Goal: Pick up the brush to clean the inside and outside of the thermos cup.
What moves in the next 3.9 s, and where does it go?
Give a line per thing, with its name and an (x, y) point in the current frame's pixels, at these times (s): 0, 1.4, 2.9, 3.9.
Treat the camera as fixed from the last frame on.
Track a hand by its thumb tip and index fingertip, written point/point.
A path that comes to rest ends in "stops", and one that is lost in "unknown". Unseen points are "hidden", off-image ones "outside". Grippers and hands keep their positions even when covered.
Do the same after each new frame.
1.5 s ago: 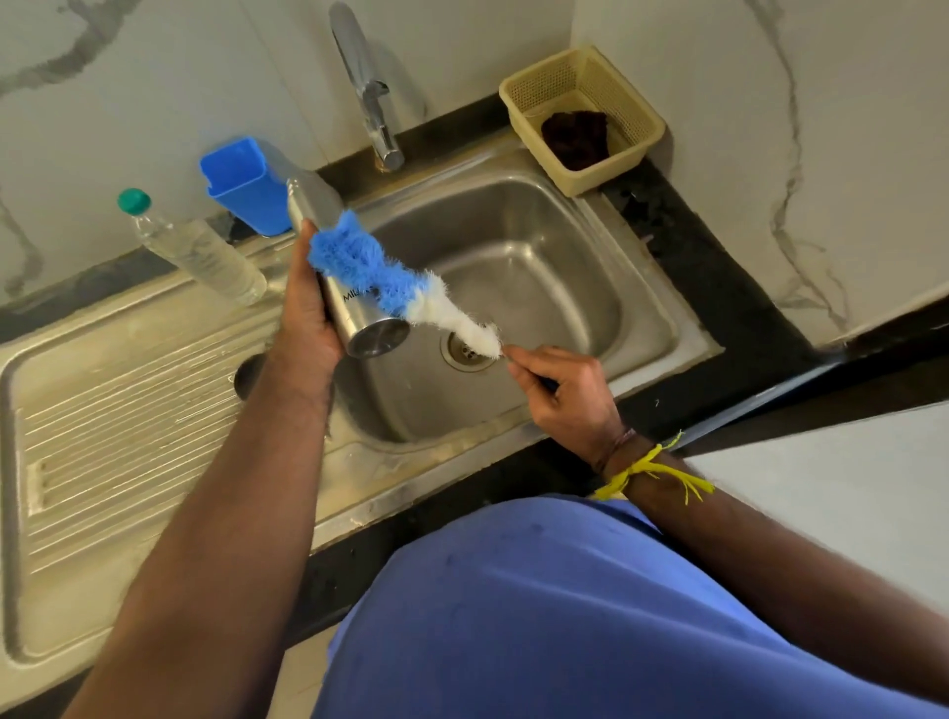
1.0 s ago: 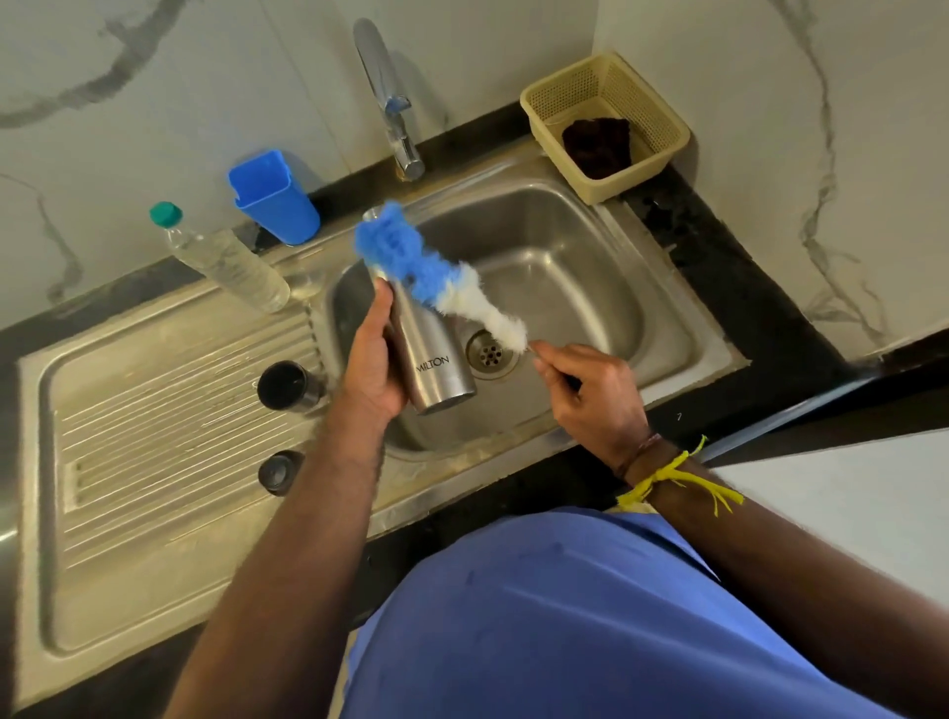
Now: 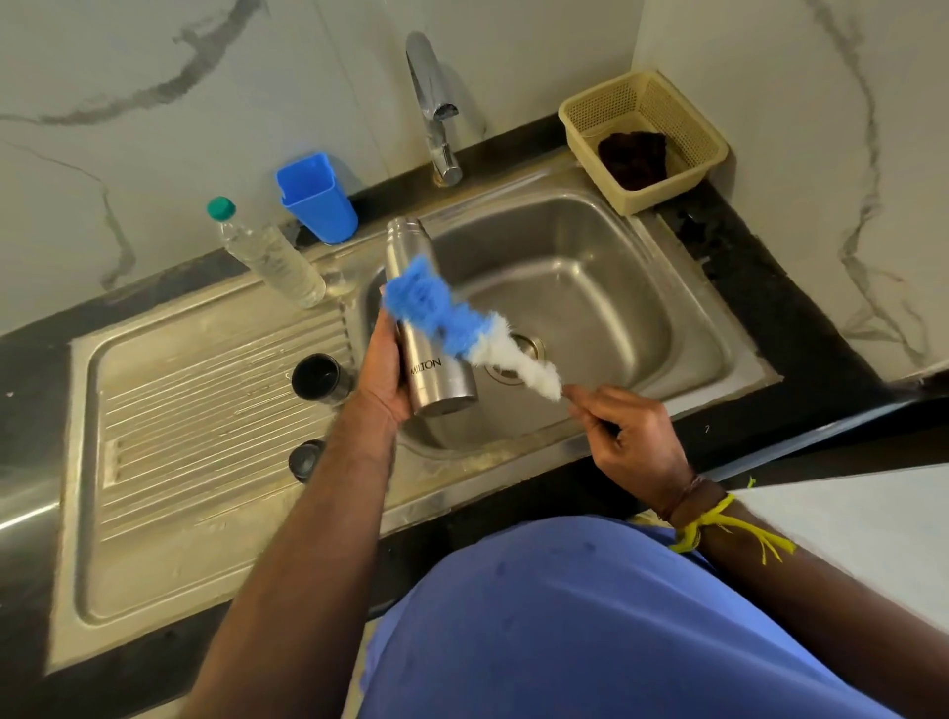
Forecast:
steel thermos body: (429, 320) (446, 335) (396, 275) (448, 335)
blue and white bottle brush: (492, 341) (505, 306) (493, 348) (477, 289)
left hand: (413, 290)/(441, 312) (432, 309)/(458, 329) (389, 255)/(419, 281) (421, 324)/(458, 337)
right hand: (577, 404)/(563, 381) (578, 369)/(568, 350) (581, 406)/(571, 386) (561, 348)/(550, 327)

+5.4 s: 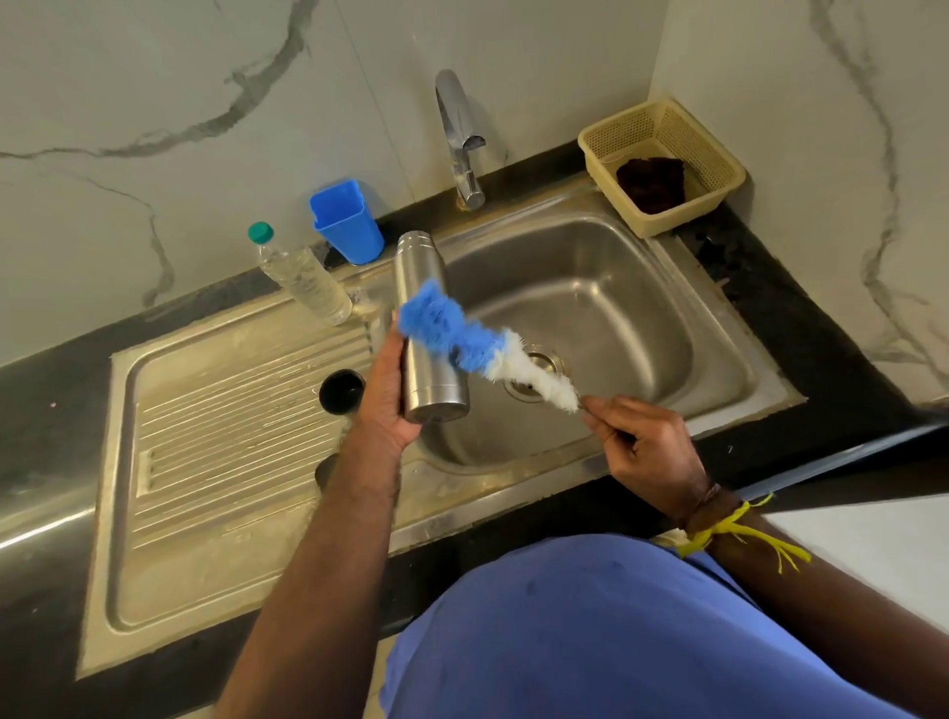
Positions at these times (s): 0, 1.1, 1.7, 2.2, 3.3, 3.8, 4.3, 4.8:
steel thermos body: (429, 329) (438, 353) (408, 314) (437, 334) (448, 347) (441, 328) (427, 328) (459, 361)
blue and white bottle brush: (507, 357) (506, 357) (524, 376) (514, 336) (502, 343) (511, 380) (520, 372) (524, 335)
left hand: (413, 320)/(437, 327) (416, 345)/(454, 347) (381, 308)/(424, 318) (425, 324)/(448, 329) (435, 350)/(455, 348) (420, 332)/(447, 340) (419, 320)/(443, 325) (449, 360)/(472, 363)
right hand: (588, 413)/(580, 392) (592, 415)/(581, 395) (617, 426)/(603, 403) (597, 395)/(588, 375) (587, 401)/(577, 380) (600, 428)/(586, 407) (607, 419)/(597, 400) (600, 395)/(593, 379)

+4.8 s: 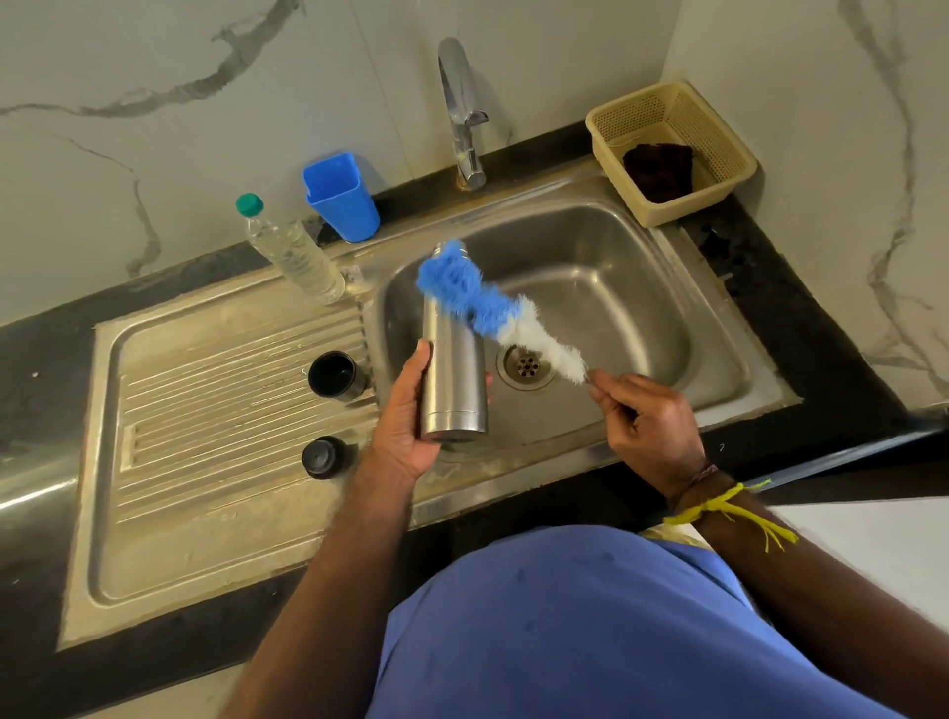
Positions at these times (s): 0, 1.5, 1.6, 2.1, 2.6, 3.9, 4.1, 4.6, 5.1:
steel thermos body: (452, 348) (423, 293) (426, 298) (439, 325) (445, 342) (453, 343) (445, 326) (480, 269) (466, 270)
blue and white bottle brush: (520, 323) (518, 373) (522, 358) (513, 323) (514, 278) (504, 303) (525, 337) (529, 329) (523, 333)
left hand: (442, 347)/(466, 350) (402, 287)/(439, 304) (403, 290)/(441, 301) (435, 329)/(457, 326) (437, 338)/(471, 350) (436, 319)/(471, 333) (425, 290)/(463, 300) (456, 265)/(482, 273) (447, 278)/(465, 280)
right hand: (595, 388)/(588, 371) (605, 426)/(597, 405) (606, 416)/(598, 395) (593, 385)/(586, 367) (587, 346)/(578, 331) (578, 366)/(567, 349) (601, 412)/(594, 392) (613, 395)/(605, 374) (607, 395)/(599, 374)

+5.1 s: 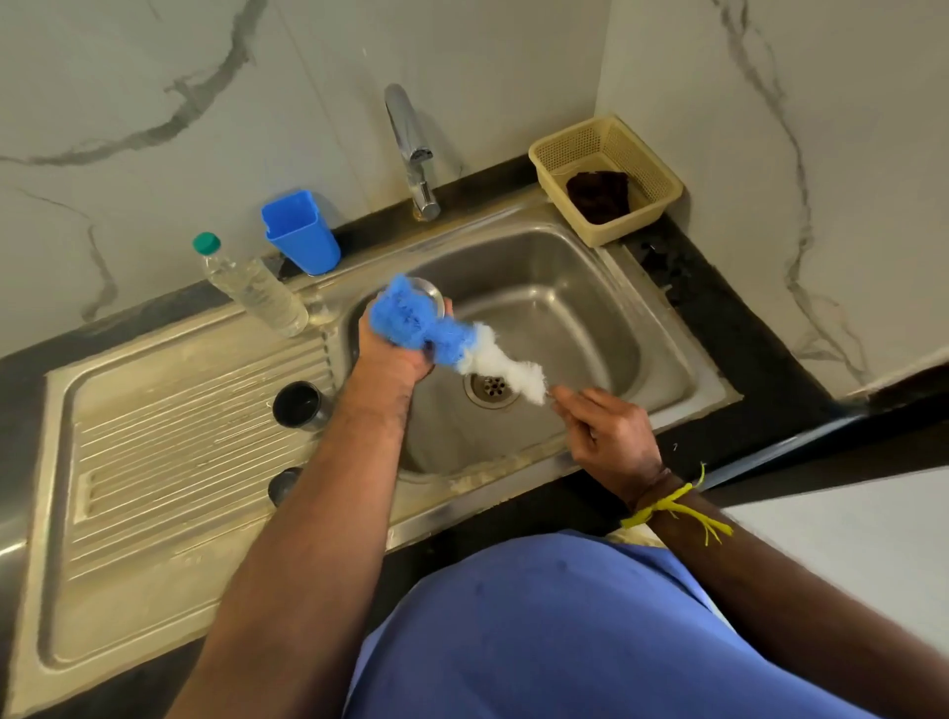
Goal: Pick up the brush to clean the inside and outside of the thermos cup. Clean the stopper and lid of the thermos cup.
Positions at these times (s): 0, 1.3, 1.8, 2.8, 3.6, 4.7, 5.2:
steel thermos body: (423, 295) (360, 348) (369, 335) (284, 334) (245, 324) (140, 454) (145, 455)
blue and white bottle brush: (480, 351) (460, 304) (476, 294) (443, 305) (437, 288) (365, 364) (377, 351)
left hand: (405, 304)/(423, 305) (406, 369)/(349, 350) (394, 406)/(349, 323) (293, 384)/(265, 308) (316, 357)/(247, 330) (225, 467)/(111, 488) (317, 481)/(285, 471)
right hand: (563, 405)/(555, 385) (528, 373)/(521, 356) (554, 345)/(533, 355) (534, 351)/(525, 333) (500, 356)/(488, 352) (419, 413)/(411, 413) (434, 399)/(424, 398)

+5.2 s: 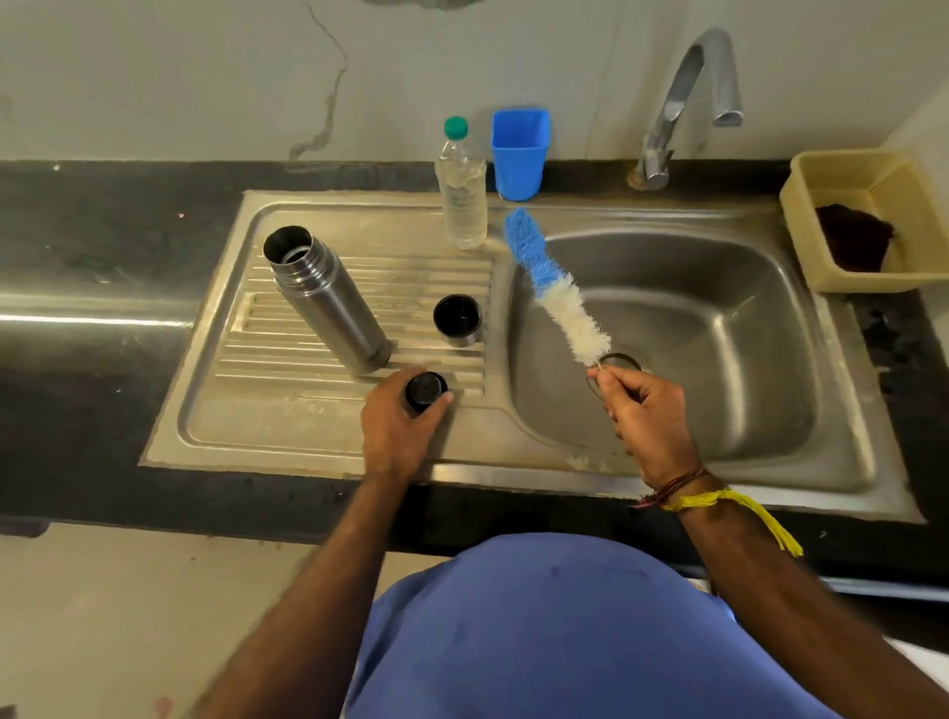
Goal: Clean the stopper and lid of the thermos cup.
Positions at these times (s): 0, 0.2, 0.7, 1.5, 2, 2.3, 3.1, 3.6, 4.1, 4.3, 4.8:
blue and white bottle brush: (565, 302) (601, 316) (655, 321) (656, 311) (656, 310) (646, 320) (653, 332) (642, 292) (638, 294) (641, 298) (627, 323)
black thermos stopper: (426, 391) (472, 380) (574, 286) (578, 273) (609, 281) (619, 248) (586, 239) (574, 278) (566, 270) (567, 269) (562, 289)
left hand: (454, 396)/(429, 373) (500, 391)/(486, 367) (616, 305)/(594, 279) (609, 292)/(586, 261) (604, 285)/(604, 264) (609, 272)/(601, 247) (596, 257)/(580, 225) (555, 278)/(564, 269) (545, 263)/(580, 274) (547, 261)/(577, 273) (593, 302)/(569, 280)
right hand: (601, 373)/(588, 367) (638, 389)/(628, 382) (710, 403)/(696, 395) (693, 392)/(682, 388) (701, 383)/(680, 394) (686, 389)/(664, 405) (693, 406)/(673, 422) (692, 373)/(681, 386) (696, 389)/(681, 378) (695, 389)/(680, 378) (680, 414)/(673, 401)

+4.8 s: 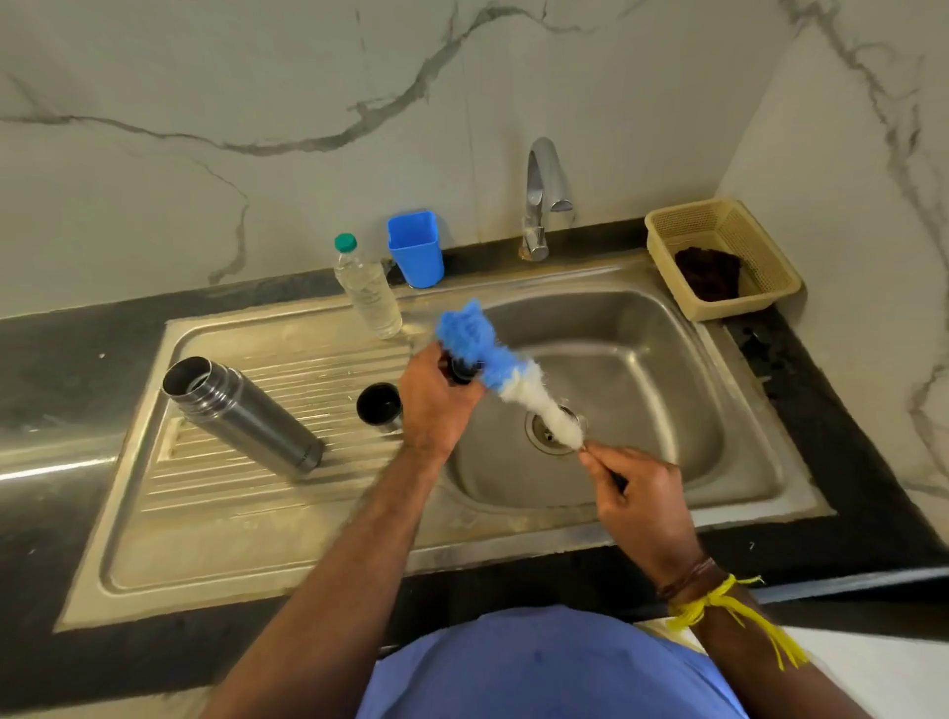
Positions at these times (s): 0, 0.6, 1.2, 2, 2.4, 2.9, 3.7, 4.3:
blue and white bottle brush: (523, 384) (530, 379) (504, 386) (538, 403) (534, 403) (536, 405) (533, 377) (544, 361)
black thermos stopper: (460, 365) (408, 406) (373, 460) stops
steel thermos lid cup with black interior: (381, 406) (381, 406) (381, 406) (485, 366) (475, 385) (476, 384) (480, 364) (471, 308)
left hand: (493, 370)/(469, 353) (421, 410)/(403, 402) (408, 440)/(347, 414) (478, 392)/(494, 342) (473, 404)/(485, 372) (477, 409)/(488, 359) (482, 366)/(483, 360) (463, 324)/(467, 323)
right hand: (587, 459)/(579, 447) (590, 450)/(584, 442) (551, 443)/(546, 441) (596, 442)/(592, 463) (602, 452)/(595, 450) (597, 449)/(596, 447) (601, 446)/(598, 442) (594, 436)/(588, 431)

